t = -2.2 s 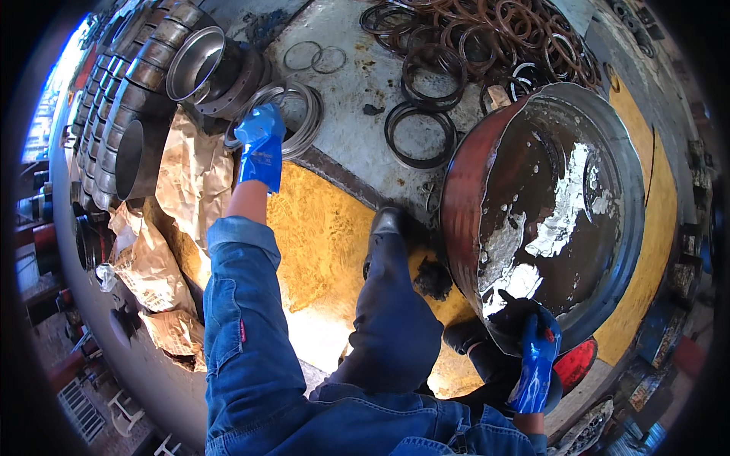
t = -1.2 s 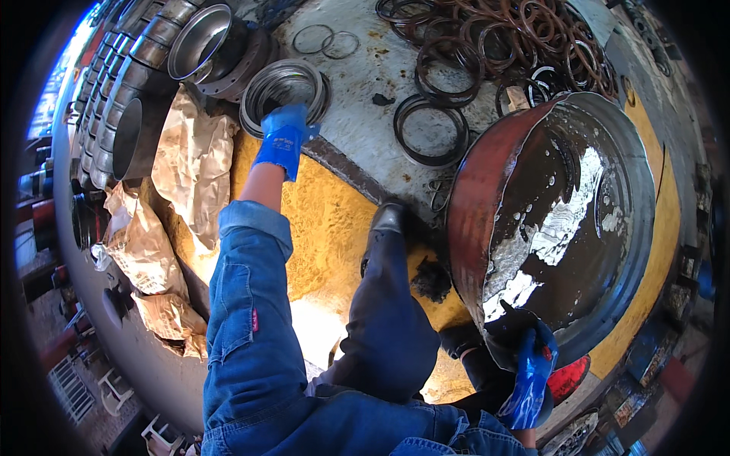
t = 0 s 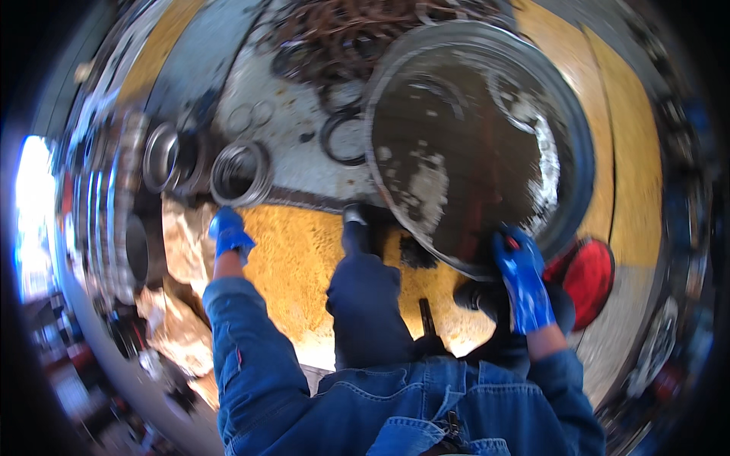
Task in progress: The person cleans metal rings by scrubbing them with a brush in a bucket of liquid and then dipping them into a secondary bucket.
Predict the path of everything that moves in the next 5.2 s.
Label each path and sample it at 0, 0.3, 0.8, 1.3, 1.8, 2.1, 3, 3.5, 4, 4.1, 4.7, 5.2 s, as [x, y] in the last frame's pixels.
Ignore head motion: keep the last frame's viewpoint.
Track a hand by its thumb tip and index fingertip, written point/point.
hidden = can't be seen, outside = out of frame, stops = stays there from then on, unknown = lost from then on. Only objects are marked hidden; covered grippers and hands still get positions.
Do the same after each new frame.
brush with red-tipped handle: [512, 242] [500, 231] hidden hidden hidden hidden hidden [447, 246] stops
bunch of dark metal rings: hidden hidden hidden [545, 268] [518, 271] [532, 263] [578, 292] [620, 293] [584, 212] [562, 204] [563, 191] [570, 196]
large thin metal rings: hidden hidden hidden hidden hidden hidden hidden hidden hidden hidden [515, 167] [453, 146]
left hand: [238, 217]/[233, 211] [255, 147]/[268, 148] [458, 227]/[452, 218] [459, 250]/[449, 233] [455, 258]/[449, 241] [453, 259]/[448, 242] [475, 240]/[466, 226] [496, 196]/[491, 188] [509, 191]/[505, 199] [514, 201]/[505, 208] [458, 149]/[468, 149] [417, 137]/[417, 128]
right hand: [499, 237]/[502, 229] [489, 227]/[493, 222] [559, 242]/[554, 228] [553, 264]/[549, 275] [529, 251]/[529, 249] [524, 243]/[523, 243] [589, 285]/[584, 281] [633, 281]/[626, 272] [610, 209]/[595, 194] [592, 197]/[573, 184] [575, 185]/[559, 170] [578, 178]/[563, 163]

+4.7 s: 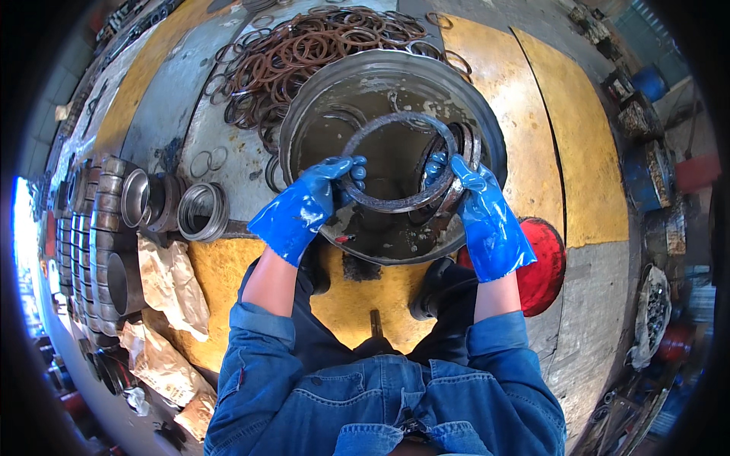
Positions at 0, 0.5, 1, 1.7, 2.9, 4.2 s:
bunch of dark metal rings: [449, 171] [465, 175] [465, 173] [440, 171] [390, 166] [410, 109]
large thin metal rings: [398, 162] [355, 160] [378, 160] [392, 170] [271, 113] [298, 128]
left hand: [346, 159]/[360, 159] [320, 158]/[322, 151] [353, 150]/[346, 141] [392, 183]/[390, 181] [266, 134]/[276, 129] [298, 130]/[307, 124]
right hand: [458, 161]/[444, 154] [465, 156]/[452, 149] [465, 154]/[451, 146] [441, 148]/[425, 142] [343, 163]/[347, 164] [392, 146]/[399, 139]

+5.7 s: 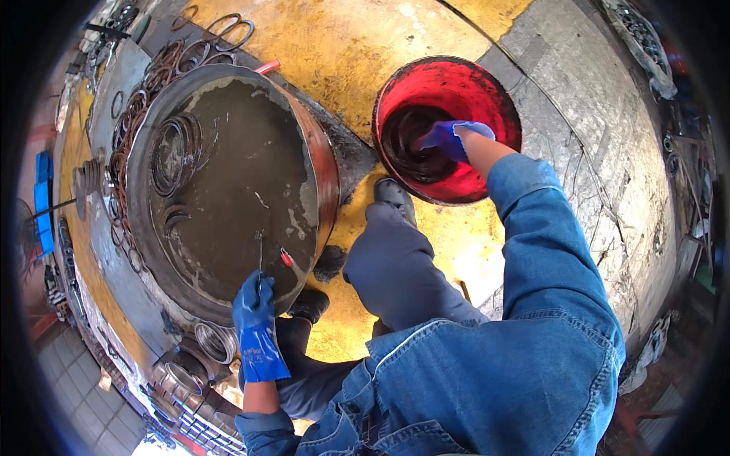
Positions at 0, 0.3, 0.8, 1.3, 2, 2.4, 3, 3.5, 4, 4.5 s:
large thin metal rings: [260, 260] [265, 270] [233, 260] [212, 263] [220, 253] [257, 259] [259, 248] [240, 242] [222, 238] [198, 231]
single large thin metal ring: hidden hidden [472, 112] [228, 230] hidden hidden hidden hidden hidden hidden
bunch of dark metal rings: hidden hidden hidden hidden hidden [421, 146] [416, 149] [457, 126] [222, 151] [237, 173]
left hand: [264, 285]/[260, 275] [267, 288]/[265, 278] [241, 272]/[237, 259] [191, 263]/[204, 239] [236, 277]/[241, 268] [260, 292]/[255, 280] [261, 280]/[261, 270] [247, 256]/[251, 248] [221, 241]/[232, 229] [182, 269]/[186, 253]
right hand: [415, 147]/[423, 148] [397, 146]/[406, 144] [490, 104]/[486, 102] [241, 189]/[242, 188] [459, 153]/[460, 150] [434, 170]/[432, 165] [449, 161]/[449, 152] [477, 93]/[471, 93] [186, 105]/[199, 92] [214, 161]/[217, 157]

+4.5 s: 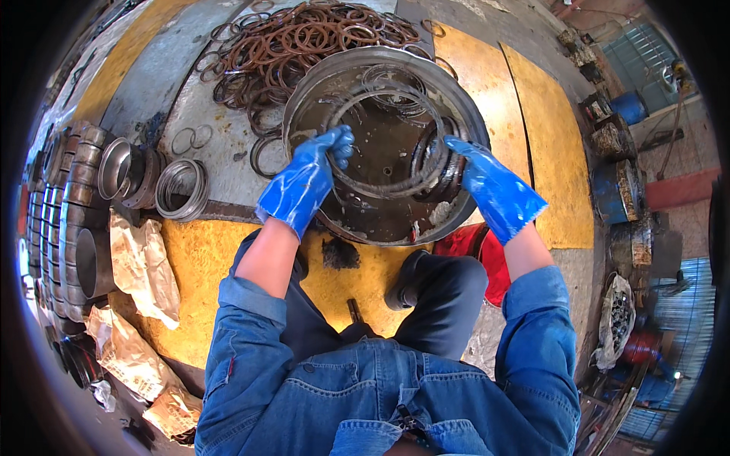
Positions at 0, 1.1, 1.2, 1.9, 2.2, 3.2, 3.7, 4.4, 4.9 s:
large thin metal rings: [386, 141] [303, 156] [300, 157] [317, 131] [338, 135] [379, 163] [371, 186] [359, 194] [373, 194]
bunch of dark metal rings: [438, 160] [379, 202] [375, 205] [416, 149] [436, 144] hidden hidden hidden hidden
left hand: [334, 131]/[347, 131] [309, 117]/[322, 120] [298, 120]/[313, 124] [324, 130]/[337, 127] [344, 147]/[351, 146] [374, 180]/[375, 175] [350, 214]/[353, 198] [358, 218]/[342, 212] [357, 219]/[354, 206]
right hand: [446, 143]/[439, 141] [376, 212]/[377, 207] [365, 209]/[365, 206] [396, 189]/[399, 178] [413, 173]/[419, 165] [450, 182]/[451, 177] [477, 268]/[478, 268] [446, 254]/[445, 255] [474, 267]/[473, 264]

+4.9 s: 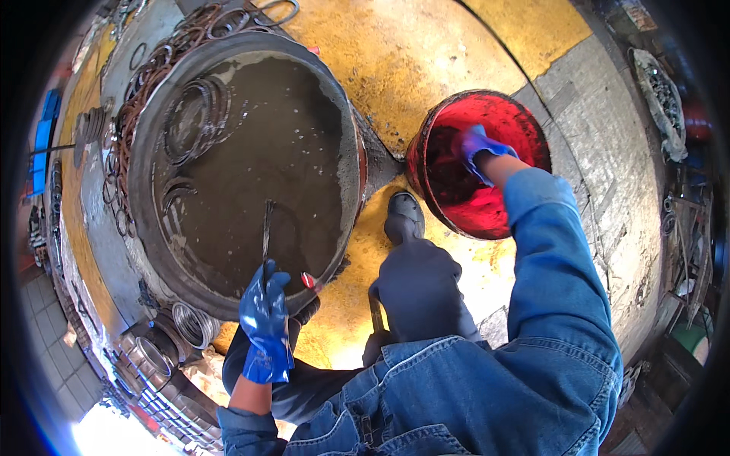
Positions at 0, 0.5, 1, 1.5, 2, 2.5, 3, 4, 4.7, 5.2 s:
brush with red-tipped handle: [308, 279] [308, 279] [308, 279] [308, 279] [308, 279] [308, 279] [308, 279] [257, 202] [226, 247] [235, 197]
red bucket: [478, 164] [478, 164] [478, 164] [478, 164] [471, 152] [485, 87] [410, 49] stops
large thin metal rings: [268, 237] [218, 232] [140, 274] [164, 264] [177, 245] [179, 242] [170, 251] [235, 238] [261, 227] [262, 233]
single thick dark metal ring: [454, 154] [471, 81] [245, 235] hidden hidden hidden hidden hidden hidden hidden
left hand: [271, 284]/[264, 265] [213, 250]/[213, 240] [159, 294]/[163, 273] [160, 275]/[167, 254] [166, 252]/[186, 237] [174, 263]/[187, 246] [165, 269]/[177, 253] [207, 234]/[206, 231] [248, 238]/[257, 227] [251, 244]/[253, 230]
right hand: [474, 163]/[472, 158] [522, 110]/[541, 95] [255, 225]/[272, 212] [300, 140]/[318, 125] [533, 195]/[529, 196] [510, 139]/[504, 132] [404, 64]/[398, 57] [267, 149]/[282, 142] [249, 181]/[255, 168] [248, 200]/[256, 190]

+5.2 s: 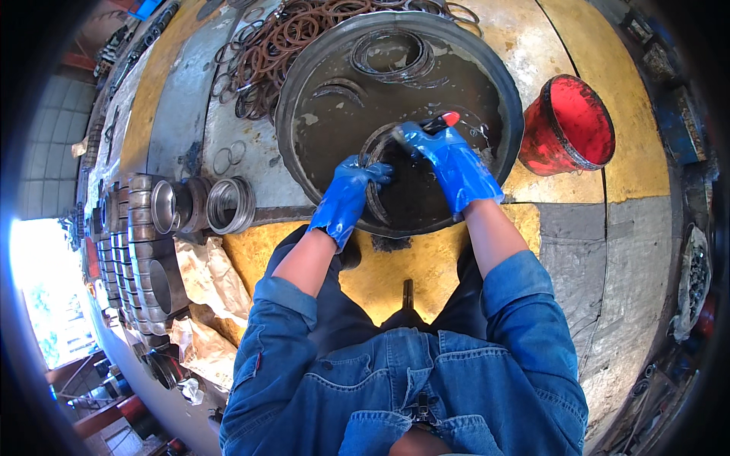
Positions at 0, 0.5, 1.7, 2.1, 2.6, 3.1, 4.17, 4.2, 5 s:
brush with red-tipped handle: [429, 127] [410, 140] [397, 136] [458, 129] [480, 125] [403, 133] [417, 124] [421, 124] [385, 194]
large thin metal rings: [394, 169] [390, 192] [379, 179] [394, 165] [407, 153] [379, 181] [381, 175] [380, 175] [374, 164]
left hand: [382, 170]/[385, 162] [386, 169]/[393, 160] [377, 170]/[378, 151] [382, 168]/[386, 157] [391, 161]/[400, 156] [365, 171]/[367, 161] [369, 171]/[371, 155] [369, 171]/[371, 155] [358, 148]/[377, 149]
right hand: [414, 138]/[416, 137] [435, 132]/[438, 132] [402, 137]/[400, 139] [444, 127]/[447, 132] [467, 120]/[468, 122] [390, 133]/[389, 133] [393, 128]/[395, 133] [402, 127]/[406, 132] [367, 199]/[361, 188]

